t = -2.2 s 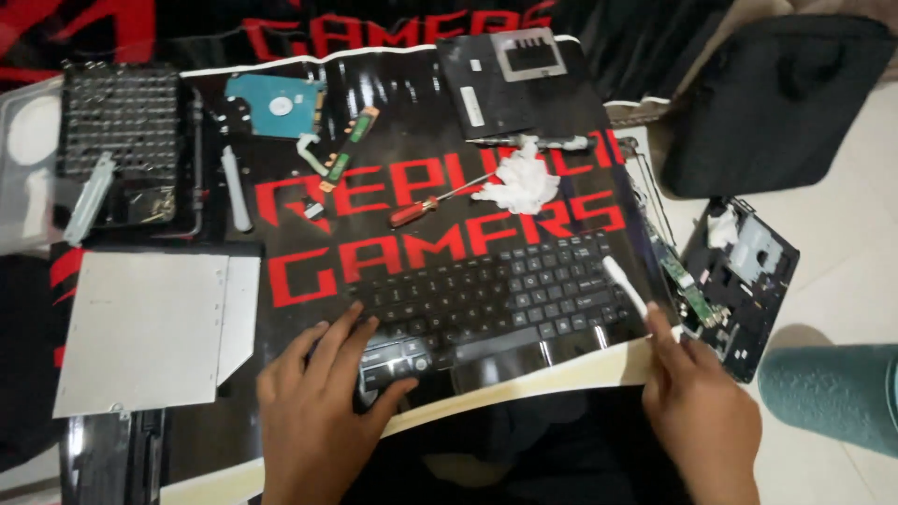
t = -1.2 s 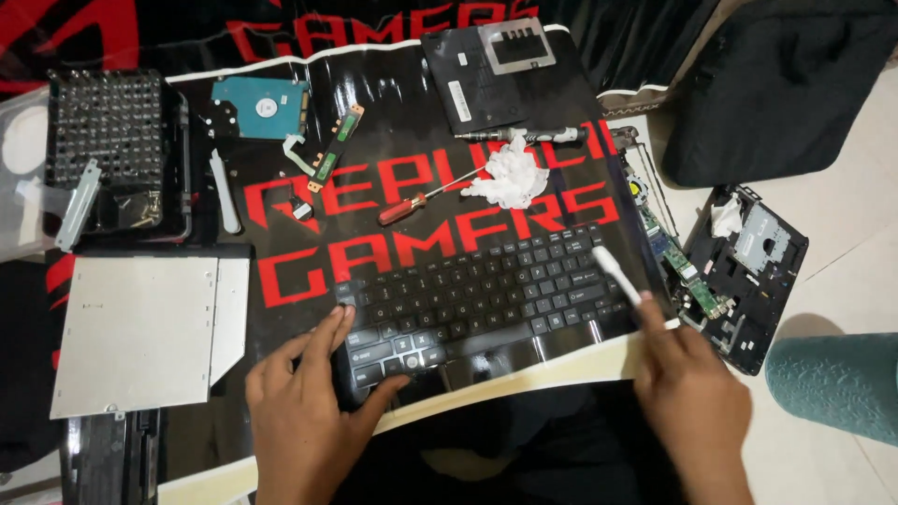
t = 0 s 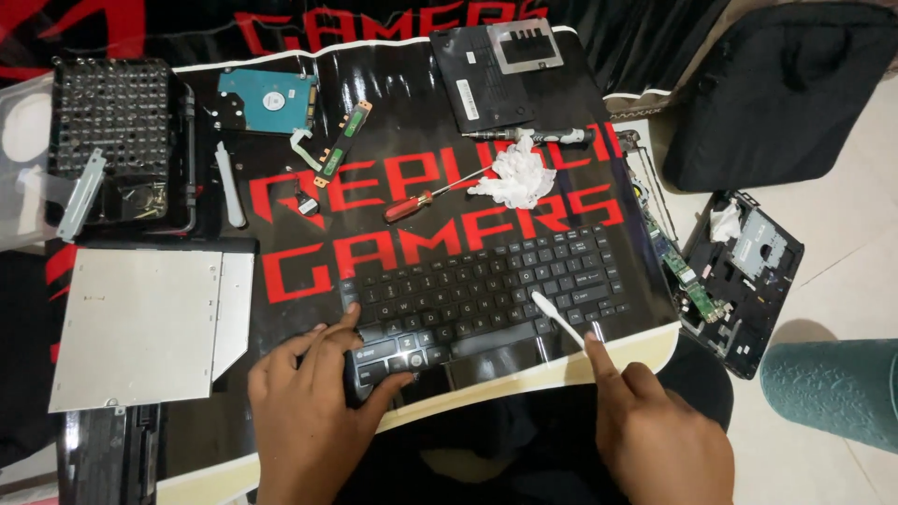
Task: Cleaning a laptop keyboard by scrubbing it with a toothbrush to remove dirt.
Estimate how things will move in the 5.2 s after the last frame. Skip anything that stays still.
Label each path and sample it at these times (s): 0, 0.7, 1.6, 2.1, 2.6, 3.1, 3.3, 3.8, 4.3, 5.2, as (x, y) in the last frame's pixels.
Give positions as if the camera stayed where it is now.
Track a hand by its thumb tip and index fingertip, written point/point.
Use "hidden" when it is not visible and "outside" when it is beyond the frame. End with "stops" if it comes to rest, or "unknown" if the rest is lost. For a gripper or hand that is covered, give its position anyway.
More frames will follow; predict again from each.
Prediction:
white toothbrush: (568, 327) (571, 341) (543, 319) (517, 306) (554, 308) (527, 317) (614, 285) (542, 293) (527, 318) (566, 327)
left hand: (407, 377)/(358, 348) (406, 378)/(362, 338) (408, 377)/(361, 339) (407, 376)/(361, 333) (408, 379)/(358, 354) (408, 374)/(354, 326) (408, 378)/(341, 307) (409, 375)/(338, 299) (411, 373)/(340, 298) (410, 372)/(363, 292)
right hand: (618, 392)/(598, 336) (621, 410)/(602, 349) (596, 389)/(570, 326) (566, 376)/(535, 308) (591, 377)/(580, 329) (566, 389)/(549, 322) (622, 372)/(630, 298) (565, 382)/(559, 299) (563, 401)/(543, 326) (595, 413)/(585, 340)

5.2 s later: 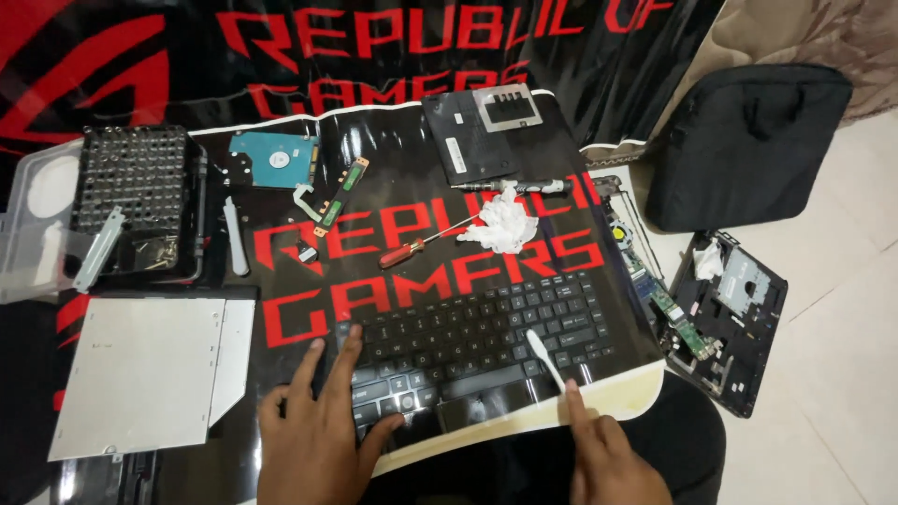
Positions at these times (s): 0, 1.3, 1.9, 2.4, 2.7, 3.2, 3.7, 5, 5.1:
white toothbrush: (553, 369) (608, 345) (607, 331) (568, 363) (594, 331) (593, 325) (580, 330) (563, 339) (590, 321)
left hand: (400, 417)/(355, 338) (396, 414)/(349, 341) (392, 414)/(349, 349) (385, 403)/(348, 350) (382, 402)/(348, 349) (379, 403)/(341, 348) stops
right hand: (585, 457)/(572, 382) (642, 426)/(628, 363) (632, 412)/(625, 347) (610, 441)/(578, 370) (628, 414)/(615, 346) (621, 401)/(611, 342) (612, 412)/(596, 343) (595, 399)/(576, 348) (607, 414)/(606, 334)

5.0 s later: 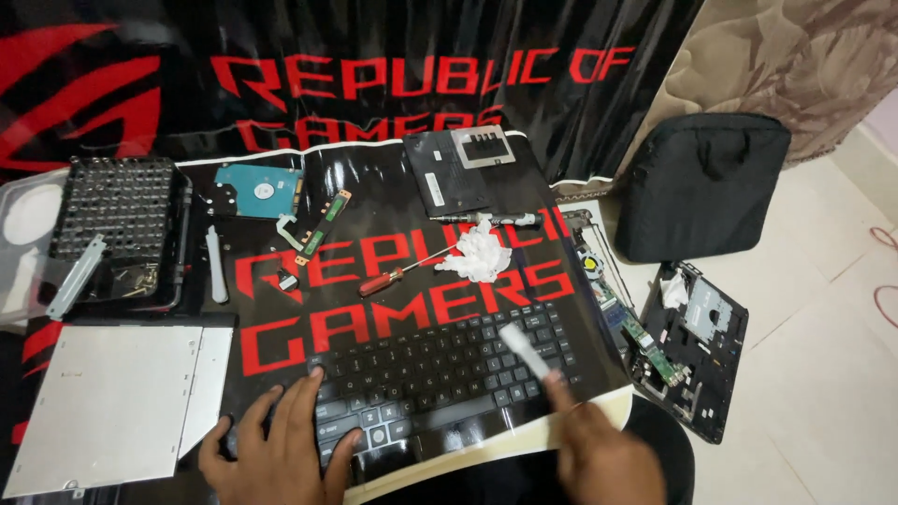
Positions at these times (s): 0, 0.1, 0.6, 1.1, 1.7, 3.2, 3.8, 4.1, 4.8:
white toothbrush: (537, 366) (563, 348) (566, 344) (542, 341) (435, 464) (547, 400) (545, 392) (500, 422) (551, 389)
left hand: (358, 426)/(314, 376) (358, 429)/(314, 378) (354, 431)/(317, 379) (373, 442)/(315, 376) (371, 445)/(311, 377) (376, 446)/(313, 376) (375, 443)/(314, 372) (374, 437)/(314, 373) (384, 446)/(306, 374)
right hand: (570, 426)/(550, 375) (582, 441)/(579, 361) (578, 422)/(579, 354) (568, 421)/(558, 357) outside/(457, 475) (608, 484)/(577, 407) (603, 469)/(569, 399) (552, 495)/(520, 434) (581, 450)/(569, 399)

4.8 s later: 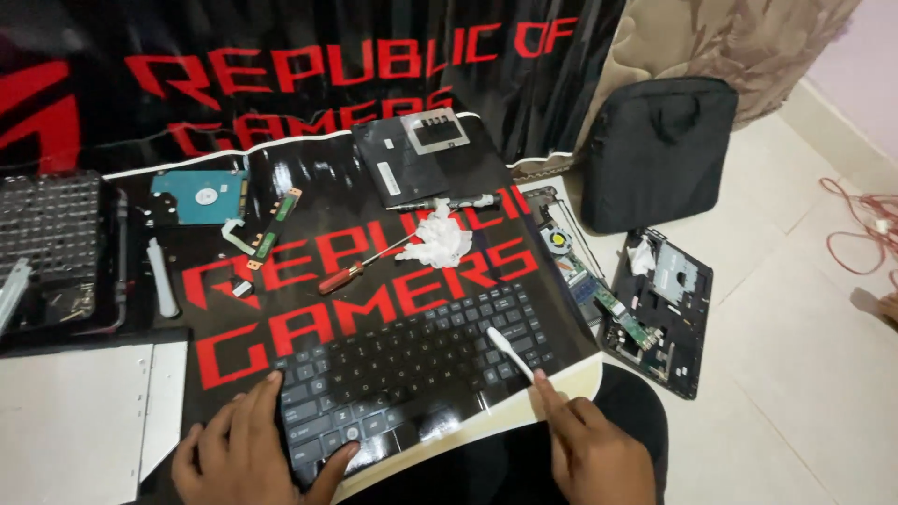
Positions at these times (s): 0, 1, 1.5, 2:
white toothbrush: (522, 365) (503, 360) (484, 398) (488, 384)
right hand: (556, 420)/(539, 372) (546, 422)/(514, 371) (523, 453)/(502, 415) (524, 445)/(502, 402)

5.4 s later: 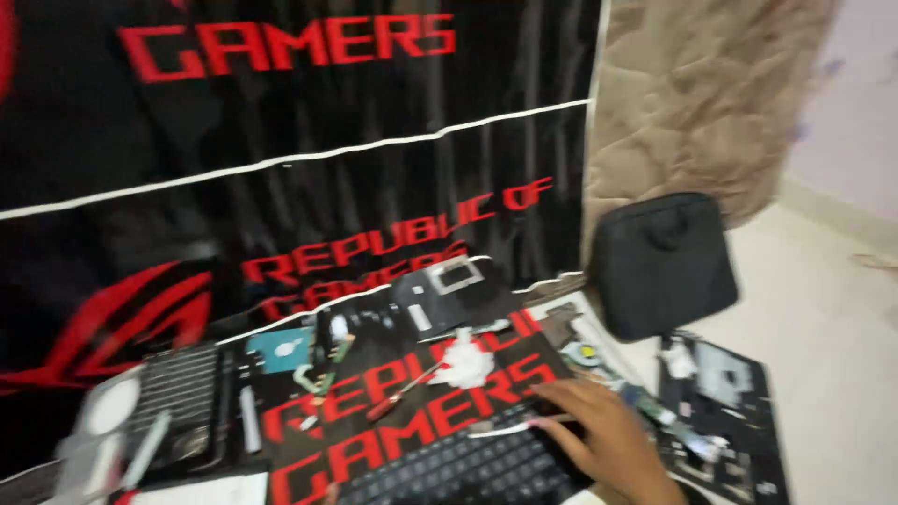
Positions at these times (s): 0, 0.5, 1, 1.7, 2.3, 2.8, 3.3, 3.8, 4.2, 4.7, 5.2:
white toothbrush: (516, 426) (510, 439) (561, 434) (537, 437) (544, 470) (563, 484) (588, 464) (581, 470) (494, 487) outside outside
right hand: (535, 423)/(532, 391) (535, 444)/(529, 434) (606, 486)/(575, 437) (593, 494)/(557, 431) outside/(568, 465) outside/(585, 481) outside/(598, 473) outside/(592, 476) outside/(508, 482) outside outside

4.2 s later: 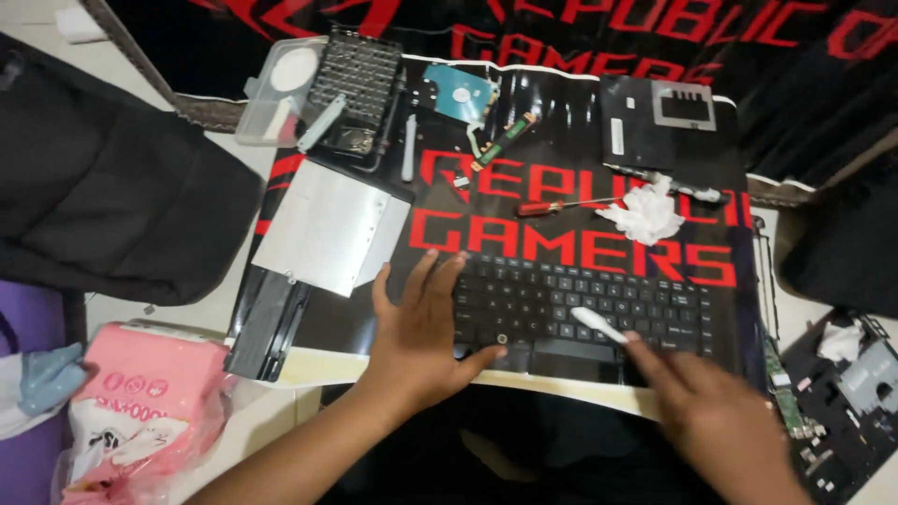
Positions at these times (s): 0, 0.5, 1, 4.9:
white toothbrush: (612, 331) (512, 312) (558, 333) (639, 314)
right hand: (667, 398)/(635, 337) (578, 351)/(533, 310) (608, 378)/(573, 336) (670, 373)/(656, 321)

